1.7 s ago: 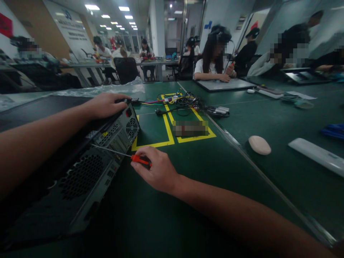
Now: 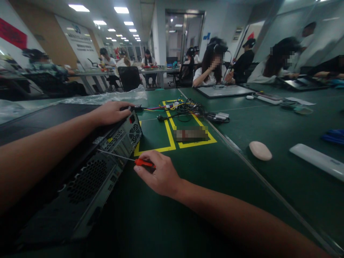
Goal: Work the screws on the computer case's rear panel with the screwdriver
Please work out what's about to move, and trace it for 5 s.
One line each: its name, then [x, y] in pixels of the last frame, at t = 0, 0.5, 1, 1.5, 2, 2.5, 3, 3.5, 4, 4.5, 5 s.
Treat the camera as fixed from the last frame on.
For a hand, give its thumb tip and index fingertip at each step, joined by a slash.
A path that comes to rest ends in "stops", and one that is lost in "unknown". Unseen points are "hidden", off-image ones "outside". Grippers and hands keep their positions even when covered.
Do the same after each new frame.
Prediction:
orange and black screwdriver: [137, 162] [137, 161] [137, 161] [137, 162] [137, 162] [137, 160] [137, 162] [137, 162] [137, 161] [138, 164] [143, 175]
right hand: [134, 168]/[137, 160] [134, 165]/[136, 160] [134, 168]/[137, 161] [135, 168]/[137, 161] [134, 168]/[137, 161] [134, 166]/[137, 159] [132, 167]/[135, 158] [134, 167]/[136, 161] [134, 167]/[136, 161] [135, 170]/[136, 162] [137, 180]/[148, 179]

